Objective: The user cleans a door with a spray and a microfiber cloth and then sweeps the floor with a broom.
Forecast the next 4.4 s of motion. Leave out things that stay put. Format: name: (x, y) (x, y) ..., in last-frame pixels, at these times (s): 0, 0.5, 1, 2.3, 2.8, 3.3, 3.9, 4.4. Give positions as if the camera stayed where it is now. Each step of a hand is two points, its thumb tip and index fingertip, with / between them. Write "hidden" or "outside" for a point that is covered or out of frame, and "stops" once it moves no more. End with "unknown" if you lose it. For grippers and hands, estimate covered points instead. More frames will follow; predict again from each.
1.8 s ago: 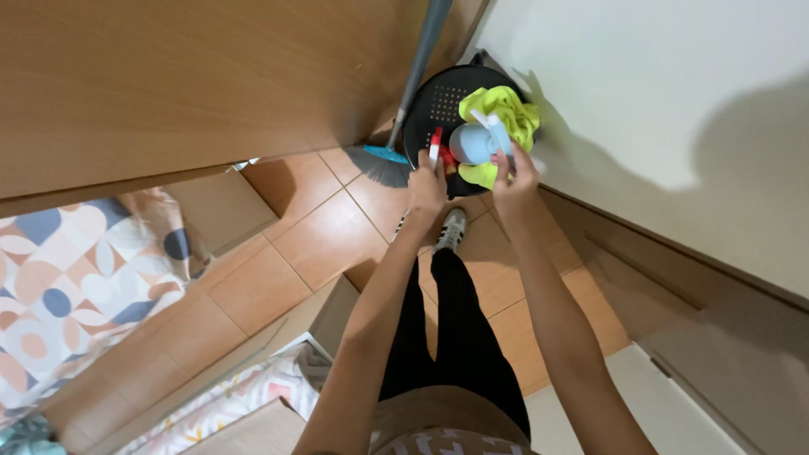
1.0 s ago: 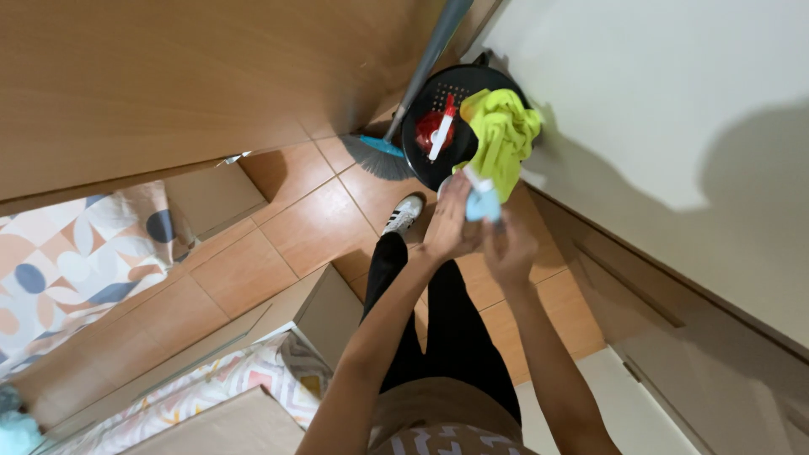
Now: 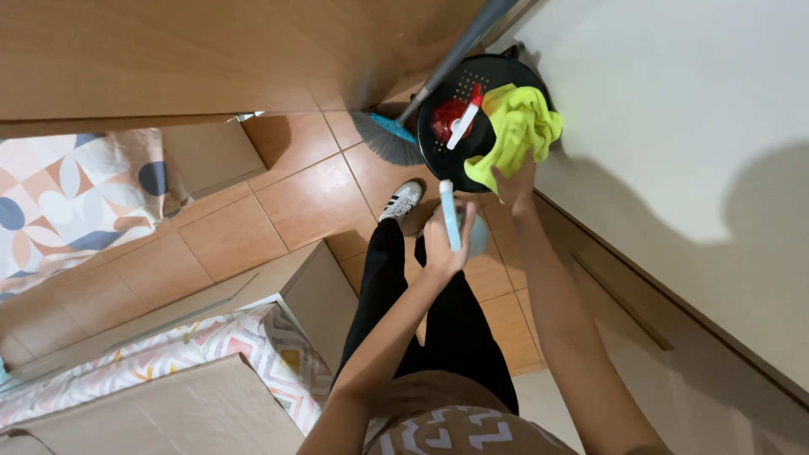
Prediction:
light blue spray bottle: (461, 227) (440, 242) (417, 360) outside outside outside outside outside
neon yellow microfiber cloth: (516, 131) (505, 160) (488, 317) hidden hidden outside outside outside
left hand: (470, 206)/(463, 209) (453, 230)/(441, 196) (433, 350)/(440, 321) outside outside outside outside outside
right hand: (493, 166)/(526, 142) (501, 189)/(527, 177) (516, 328)/(526, 291) unknown

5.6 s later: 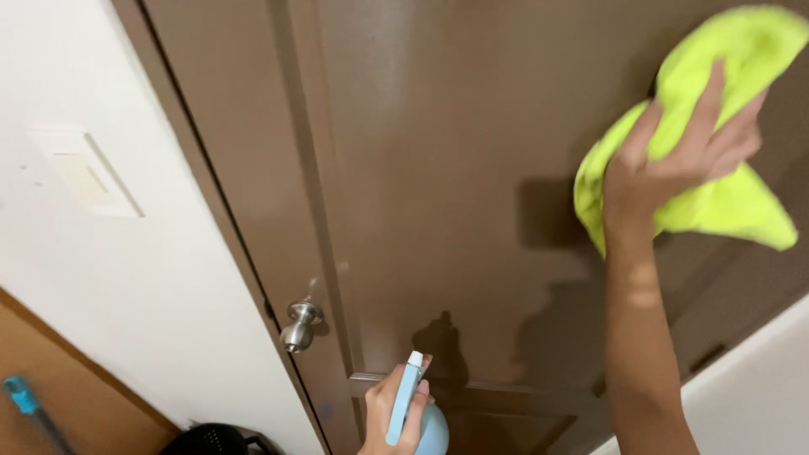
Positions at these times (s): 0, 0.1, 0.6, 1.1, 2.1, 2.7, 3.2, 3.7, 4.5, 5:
light blue spray bottle: (420, 417) (417, 418) (401, 424) (359, 400) (320, 445) (334, 425) (364, 419) (392, 408) (488, 415) (509, 411)
neon yellow microfiber cloth: (689, 139) (683, 123) (448, 273) (411, 240) (338, 177) (292, 65) (439, 93) (355, 86) (516, 263) (570, 323)
left hand: (420, 385)/(425, 361) (417, 385)/(421, 361) (402, 389)/(406, 360) (364, 388)/(365, 364) (324, 424)/(324, 394) (340, 412)/(341, 385) (372, 403)/(378, 376) (401, 385)/(405, 365) (495, 392)/(500, 374) (517, 381)/(521, 363)
right hand: (646, 112)/(703, 70) (626, 92)/(678, 44) (423, 239)/(409, 221) unknown

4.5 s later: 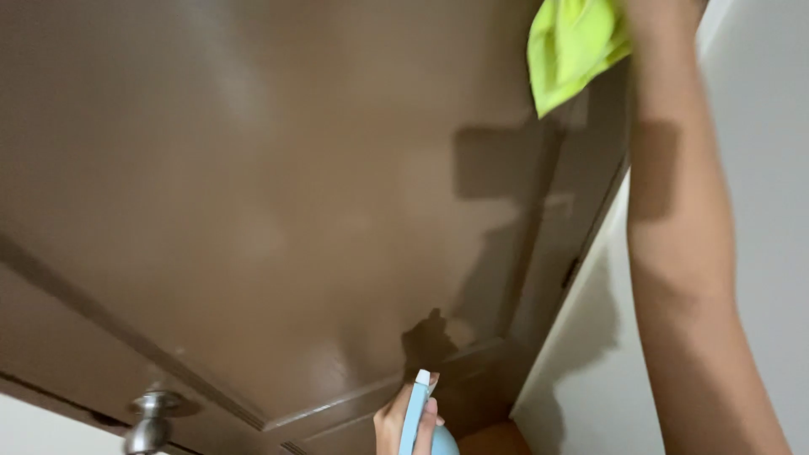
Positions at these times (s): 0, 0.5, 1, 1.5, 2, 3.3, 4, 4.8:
light blue spray bottle: (425, 427) (442, 420) (457, 443) (492, 447) (578, 451) outside outside outside
neon yellow microfiber cloth: (417, 255) (490, 293) (558, 290) (785, 31) (598, 286) (631, 162) (483, 333) (166, 433)
left hand: (426, 401)/(429, 377) (443, 384)/(445, 361) (476, 446)/(471, 431) (499, 438)/(500, 419) (575, 409)/(572, 386) (538, 438)/(532, 415) outside outside

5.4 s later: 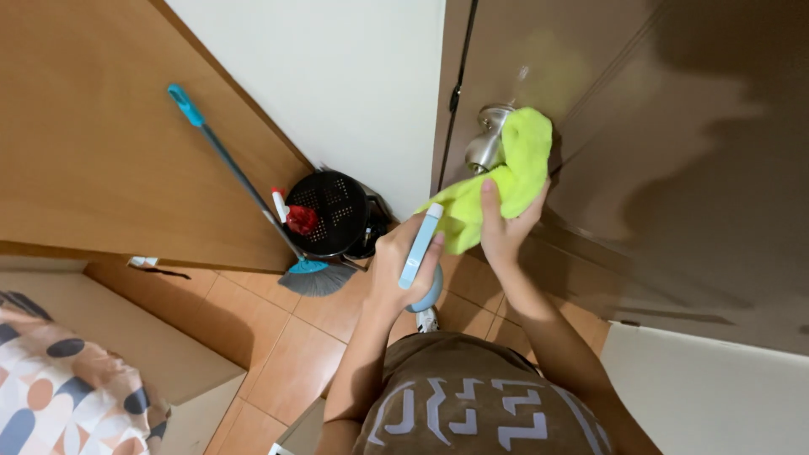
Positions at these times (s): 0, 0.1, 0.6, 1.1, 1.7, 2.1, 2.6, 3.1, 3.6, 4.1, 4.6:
light blue spray bottle: (423, 270) (429, 267) (415, 275) (438, 260) (432, 290) (425, 301) (389, 304) stops
neon yellow microfiber cloth: (503, 183) (506, 189) (456, 179) (532, 253) (538, 255) (504, 131) (467, 150) (457, 165) (498, 165) (533, 214) (589, 104)
left hand: (437, 237)/(432, 212) (444, 234)/(441, 207) (425, 244)/(426, 219) (461, 237)/(455, 222) (450, 265)/(447, 244) (441, 275)/(438, 249) (399, 273)/(392, 253) (395, 277)/(389, 269) (394, 275)/(388, 253) (394, 275)/(389, 267) (397, 275)/(391, 262)
right hand: (487, 184)/(526, 157) (494, 186)/(527, 161) (507, 196)/(505, 182) (526, 226)/(524, 210) (551, 224)/(548, 204) (452, 149)/(495, 105) (435, 175)/(478, 138) (526, 139)/(492, 119) (518, 131)/(485, 123) (543, 191)/(539, 161) (523, 86)/(471, 40)

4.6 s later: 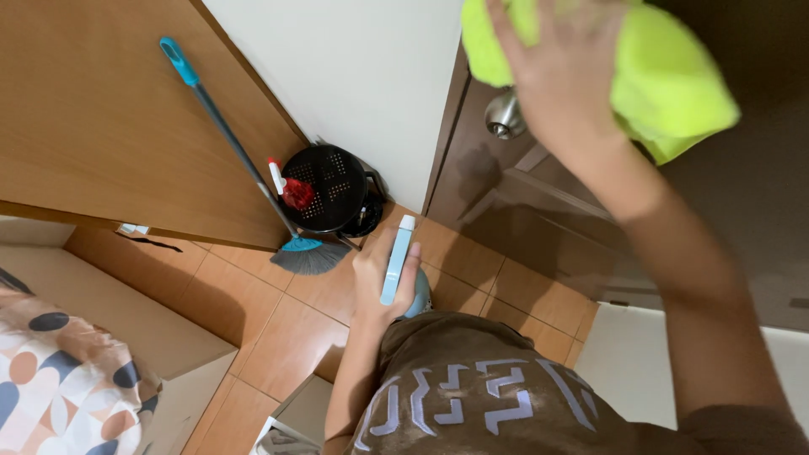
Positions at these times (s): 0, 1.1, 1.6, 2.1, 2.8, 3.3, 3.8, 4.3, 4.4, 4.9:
light blue spray bottle: (406, 278) (424, 264) (411, 267) (416, 259) (397, 275) (427, 271) (466, 279) (520, 305) (539, 311) (623, 328)
neon yellow microfiber cloth: (626, 70) (655, 61) (565, 79) (584, 87) (503, 201) (535, 172) (629, 184) (600, 236) (624, 239) (726, 229)
left hand: (415, 247)/(409, 233) (437, 235)/(434, 213) (422, 238)/(417, 219) (431, 232)/(426, 208) (407, 243)/(408, 224) (438, 240)/(443, 224) (484, 254)/(492, 239) (536, 278)/(545, 266) (555, 285)/(565, 275) (645, 302)/(644, 295)
right hand: (554, 51)/outside (636, 78)/(683, 53) (482, 98)/(481, 79) (546, 117)/(521, 88) (473, 201)/(459, 185) (530, 190)/(513, 168) (609, 216)/(620, 190) (593, 239)/(576, 222) (621, 245)/(607, 225) (677, 237)/(707, 229)

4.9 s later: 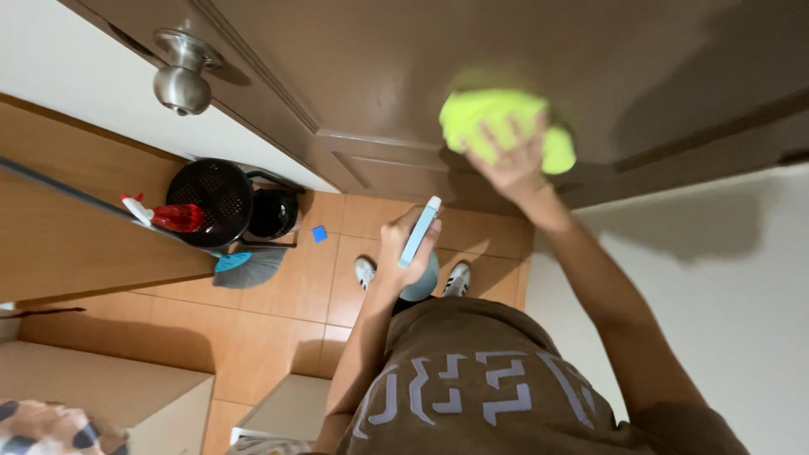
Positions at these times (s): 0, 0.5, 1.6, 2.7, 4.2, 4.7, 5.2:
light blue spray bottle: (420, 257) (457, 272) (513, 265) (456, 269) (499, 266) (497, 267) (491, 272)
neon yellow microfiber cloth: (506, 126) (577, 144) (782, 123) (576, 242) outside (646, 169) (802, 155)
left hand: (432, 226)/(433, 218) (470, 238)/(470, 225) (538, 237)/(533, 231) (463, 237)/(459, 231) (514, 239)/(515, 224) (513, 240)/(515, 227) (501, 244)/(506, 226)
right hand: (475, 149)/(485, 134) (570, 170)/(589, 153) (741, 156)/(802, 107) (595, 251)/(593, 218) outside (645, 170)/(709, 169) (803, 121)/outside

